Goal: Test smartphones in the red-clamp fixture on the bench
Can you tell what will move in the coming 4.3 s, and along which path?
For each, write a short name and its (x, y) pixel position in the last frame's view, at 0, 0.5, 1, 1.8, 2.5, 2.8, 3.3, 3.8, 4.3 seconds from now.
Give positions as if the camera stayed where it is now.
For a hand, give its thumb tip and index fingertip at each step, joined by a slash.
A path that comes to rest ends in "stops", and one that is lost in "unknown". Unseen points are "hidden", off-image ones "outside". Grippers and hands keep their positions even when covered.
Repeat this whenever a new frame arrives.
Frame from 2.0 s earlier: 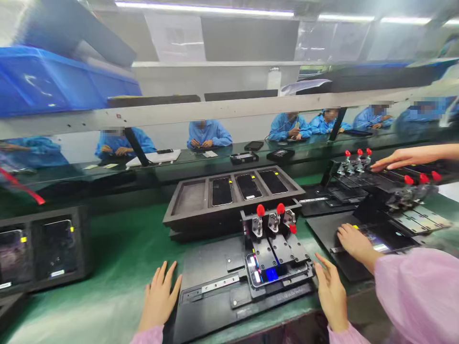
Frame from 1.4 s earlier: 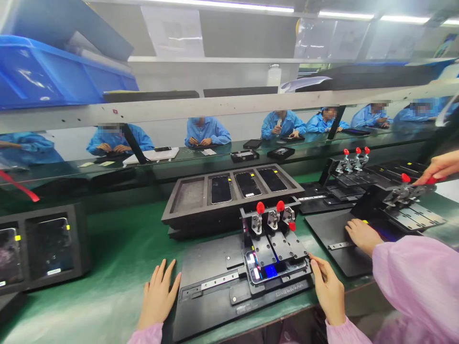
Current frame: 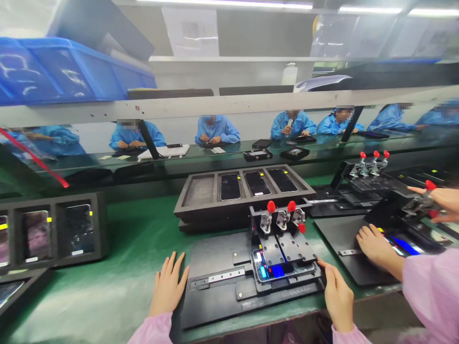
smartphone with yellow tag: (282, 266) (282, 266) (282, 266) (282, 266) (282, 266) (275, 268) (221, 276) (206, 283) (205, 282)
black sliding phone holder: (284, 276) (284, 276) (284, 276) (284, 276) (284, 277) (278, 278) (222, 289) (204, 296) (204, 296)
red-handled toggle clamp: (300, 222) (300, 222) (301, 222) (304, 213) stops
left hand: (184, 268)/(183, 254) (184, 268)/(183, 255) (185, 268)/(184, 256) (182, 267)/(184, 257) (248, 273)/(252, 264) (236, 273)/(242, 257) (186, 285)/(187, 269) (159, 300)/(158, 285) (151, 314)/(149, 299)
right hand: (327, 267)/(319, 262) (327, 266)/(320, 260) (306, 234)/(311, 222) (322, 217)/(320, 201) (324, 266)/(319, 257) (320, 270)/(313, 259) (260, 301)/(257, 286) (221, 300)/(218, 263) (198, 306)/(187, 256)

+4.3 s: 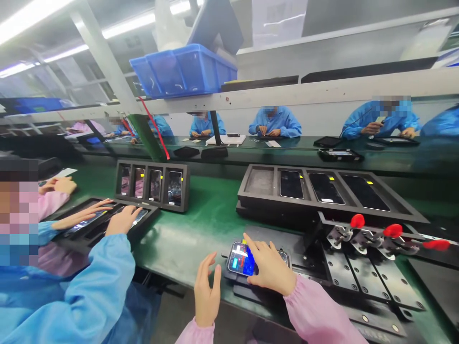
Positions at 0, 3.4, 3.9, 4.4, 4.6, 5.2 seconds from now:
smartphone with yellow tag: (257, 263) (373, 298) (351, 303) (322, 294) (318, 298) (317, 297)
right hand: (251, 280)/(246, 235) (404, 324)/(386, 281) (363, 309)/(356, 268) (345, 315)/(350, 274) (335, 326)/(342, 279) (343, 327)/(337, 279)

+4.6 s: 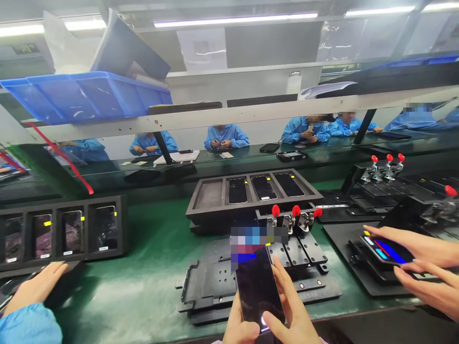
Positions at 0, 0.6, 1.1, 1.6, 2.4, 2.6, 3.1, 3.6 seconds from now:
smartphone with yellow tag: (257, 290) (255, 290) (254, 292) (255, 293) (253, 288) (253, 288) (255, 289) (234, 272)
left hand: (258, 334)/(261, 285) (252, 333)/(259, 287) (248, 325)/(257, 293) (251, 320)/(257, 293) (247, 308)/(248, 285) (246, 308)/(248, 284) (248, 308)/(250, 284) (226, 283)/(234, 268)
right hand: (268, 308)/(274, 263) (271, 305)/(270, 266) (270, 296)/(268, 267) (275, 292)/(268, 267) (264, 314)/(270, 268) (264, 313)/(270, 268) (269, 328)/(271, 268) (269, 337)/(273, 267)

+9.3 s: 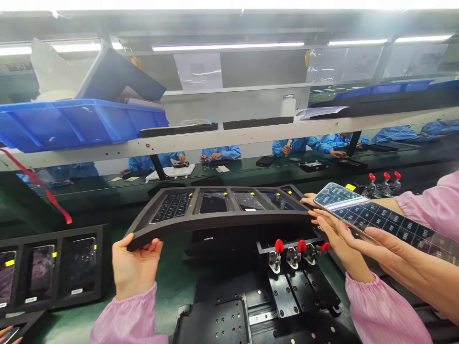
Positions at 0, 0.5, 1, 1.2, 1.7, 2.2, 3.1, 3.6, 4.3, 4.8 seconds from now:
smartphone with yellow tag: (172, 205) (83, 259) (106, 260) (156, 239) (195, 225) (195, 229) stops
smartphone with yellow tag: (214, 202) (162, 226) (166, 232) (196, 225) (224, 220) (224, 223) (225, 219) (191, 232) (238, 324) (247, 333)
black foam four-slot tray: (229, 210) (191, 227) (188, 233) (213, 226) (239, 222) stops

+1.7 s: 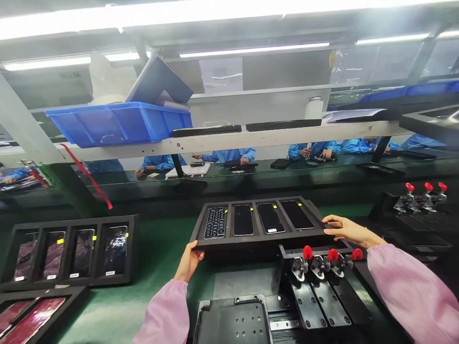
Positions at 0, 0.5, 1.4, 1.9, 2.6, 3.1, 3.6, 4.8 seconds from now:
smartphone with yellow tag: (243, 220) (243, 222) (244, 219) (217, 228) (262, 324) (272, 334) (267, 335) (267, 341)
left hand: (197, 239)/(202, 241) (196, 244)/(198, 252) (250, 209)/(245, 207) (207, 212)/(226, 208) (266, 303)/(243, 279) (265, 330)/(245, 292) unknown
right hand: (326, 229)/(324, 224) (326, 231)/(323, 225) (347, 237)/(347, 227) (376, 277)/(378, 267) outside/(265, 309) (295, 332)/(288, 306) (287, 337)/(282, 305) outside/(281, 305)

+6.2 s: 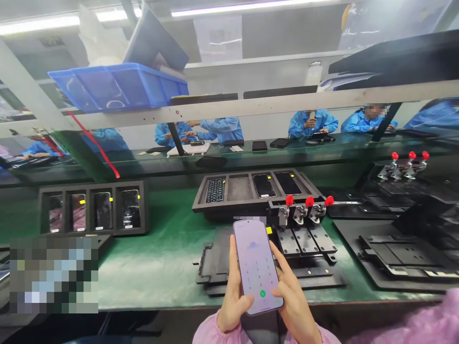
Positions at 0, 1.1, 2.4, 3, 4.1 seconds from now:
left hand: (251, 289)/(232, 240) (252, 279)/(231, 242) (248, 265)/(226, 241) (249, 292)/(229, 242) (245, 273)/(229, 241)
right hand: (272, 287)/(271, 244) (265, 276)/(273, 247) (266, 284)/(265, 248) (270, 282)/(266, 248) (270, 295)/(263, 248)

